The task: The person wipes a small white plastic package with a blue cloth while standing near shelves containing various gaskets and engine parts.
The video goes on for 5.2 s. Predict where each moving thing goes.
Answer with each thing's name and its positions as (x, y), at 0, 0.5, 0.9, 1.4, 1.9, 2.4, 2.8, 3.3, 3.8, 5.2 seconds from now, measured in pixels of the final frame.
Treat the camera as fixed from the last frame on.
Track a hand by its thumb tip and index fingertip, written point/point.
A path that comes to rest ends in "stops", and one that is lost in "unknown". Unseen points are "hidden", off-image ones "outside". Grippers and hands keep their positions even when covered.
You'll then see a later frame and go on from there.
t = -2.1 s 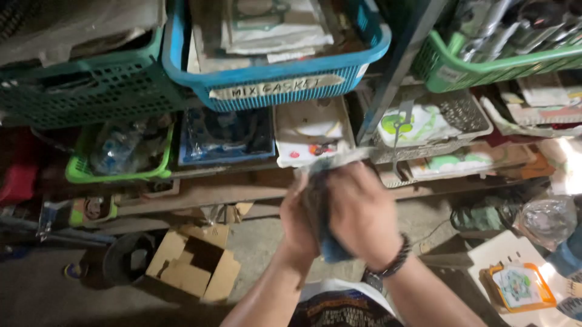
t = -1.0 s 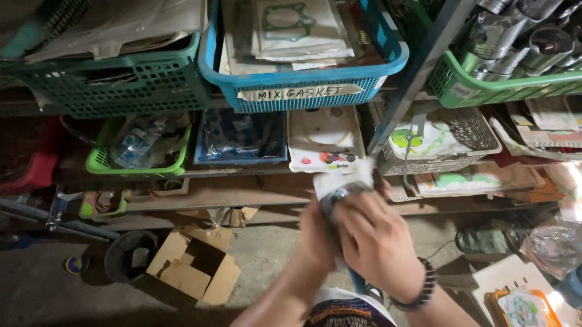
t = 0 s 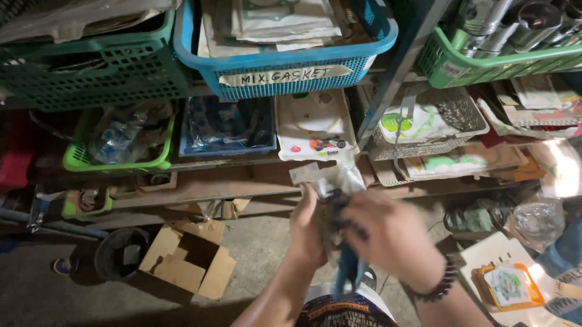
blue cloth: (346, 245) (365, 237) (351, 237) (361, 225) (355, 226) (339, 237) (346, 249) (353, 240) (366, 229) (346, 234)
small clear gasket packets marked 50: (327, 195) (335, 203) (332, 199) (334, 198) (335, 196) (341, 192) (339, 200) (338, 194) (344, 194) (331, 182)
left hand: (299, 185)/(342, 189) (312, 197)/(332, 196) (338, 202)/(349, 198) (329, 196)/(349, 188) (333, 196)/(349, 201) (318, 187)/(340, 192) (317, 186)/(341, 182) (335, 205)/(341, 214) (335, 201)/(345, 203) (318, 183)/(337, 186)
right hand: (350, 226)/(345, 214) (363, 208)/(363, 201) (355, 222)/(351, 206) (362, 193)/(369, 174) (365, 190)/(361, 188) (340, 232)/(333, 219) (352, 235)/(351, 227) (359, 212)/(361, 199) (374, 196)/(384, 192) (356, 212)/(350, 204)

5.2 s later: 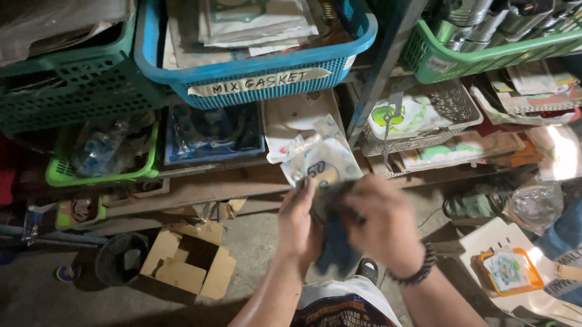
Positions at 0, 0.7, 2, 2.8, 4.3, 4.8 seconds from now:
blue cloth: (336, 232) (330, 224) (325, 256) (322, 216) (264, 36) (267, 30)
small clear gasket packets marked 50: (320, 177) (329, 177) (336, 183) (279, 175) outside outside
left hand: (306, 179)/(327, 181) (317, 191)/(334, 199) (322, 196)/(327, 218) (261, 178)/(275, 189) (184, 24)/(194, 17) (203, 33)/(210, 33)
right hand: (346, 208)/(340, 200) (339, 201)/(331, 196) (329, 224)/(334, 225) (330, 190)/(330, 184) outside outside

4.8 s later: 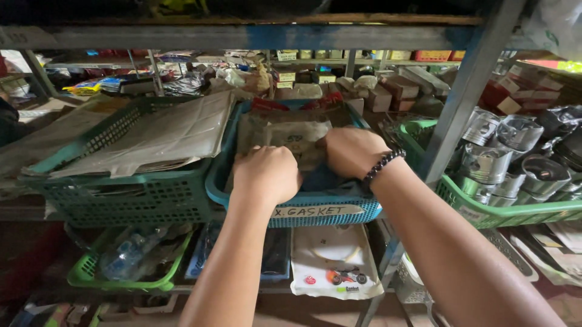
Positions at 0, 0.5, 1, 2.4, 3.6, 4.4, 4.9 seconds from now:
blue cloth: (329, 182) (358, 197) outside outside outside outside outside
small clear gasket packets marked 50: (293, 145) (316, 147) stops
left hand: (282, 174)/(284, 178) (335, 173)/(324, 150) outside outside outside outside outside
right hand: (334, 155)/(340, 158) (370, 166)/(365, 151) outside outside outside outside outside

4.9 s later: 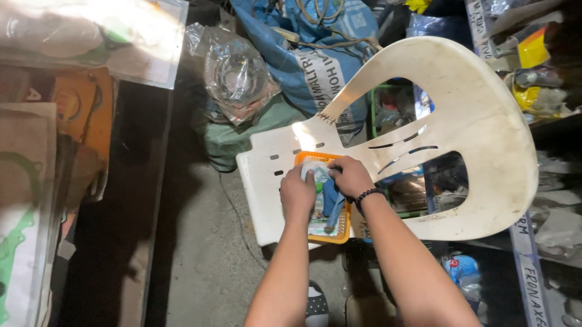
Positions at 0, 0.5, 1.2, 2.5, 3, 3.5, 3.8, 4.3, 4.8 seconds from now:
blue cloth: (333, 200) (344, 193) (351, 187) hidden hidden hidden hidden hidden hidden
white gasket packets with green apple logo: (319, 193) (322, 186) (327, 174) outside hidden hidden hidden hidden hidden
left hand: (310, 173)/(303, 169) (304, 171)/(305, 166) (307, 163)/(309, 157) outside unknown
right hand: (332, 173)/(330, 169) (345, 168)/(344, 162) (358, 157)/(355, 153) unknown

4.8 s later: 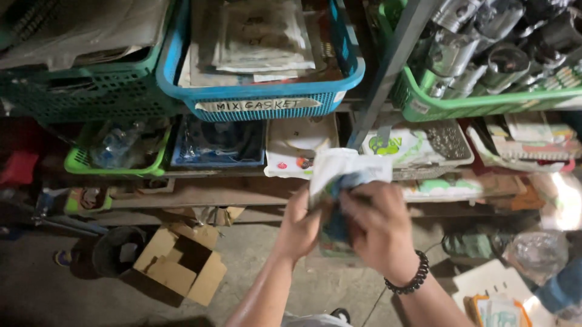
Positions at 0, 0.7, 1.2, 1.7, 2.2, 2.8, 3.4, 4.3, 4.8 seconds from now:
blue cloth: (340, 209) (328, 215) (331, 236) (379, 210) (355, 188) (354, 227) (331, 247) (380, 222) (337, 239)
white gasket packets with green apple logo: (346, 193) (347, 192) (335, 196) (337, 196) (338, 198) (336, 203) (335, 197) (335, 201) (354, 201)
left hand: (326, 207)/(334, 192) (318, 196)/(330, 178) (308, 187)/(320, 176) (312, 188)/(319, 190) (318, 203)/(326, 182) (301, 196)/(319, 202) (295, 189)/(311, 184) (304, 193)/(314, 187) (321, 194)/(331, 191)
right hand: (352, 218)/(340, 195) (330, 226)/(335, 229) (333, 252)/(333, 247) (381, 199)/(381, 188) (355, 216)/(345, 182) (361, 244)/(349, 239) (326, 273)/(312, 261) (382, 233)/(372, 218) (334, 266)/(323, 247)

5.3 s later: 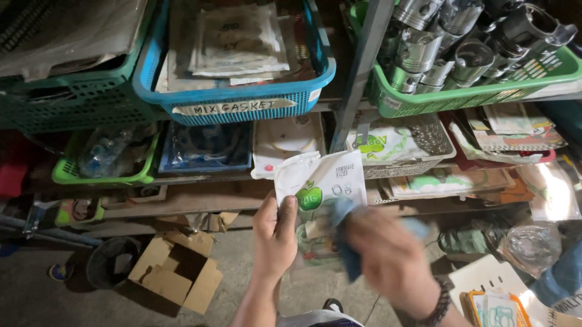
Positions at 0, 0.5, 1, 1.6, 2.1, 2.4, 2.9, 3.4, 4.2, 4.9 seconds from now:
blue cloth: (350, 232) (331, 221) (339, 224) (331, 246) (363, 197) (360, 199) (372, 219) (369, 276) (318, 210) (319, 216)
white gasket packets with green apple logo: (321, 207) (323, 201) (321, 204) (328, 205) (315, 213) (315, 214) (319, 218) (318, 217) (305, 191) (339, 192)
left hand: (293, 200)/(303, 197) (293, 199)/(303, 198) (292, 200)/(299, 203) (300, 198)/(303, 210) (280, 196)/(292, 198) (280, 198)/(291, 192) (292, 208)/(296, 211) (288, 207)/(292, 206) (325, 240)/(320, 190) (305, 203)/(320, 198)
right hand: (367, 247)/(347, 233) (327, 242)/(313, 229) (347, 238)/(338, 232) (327, 285)/(312, 271) (368, 229)/(355, 214) (368, 238)/(352, 221) (360, 240)/(366, 192) (354, 235)/(344, 209) (323, 267)/(311, 223) (328, 256)/(311, 240)

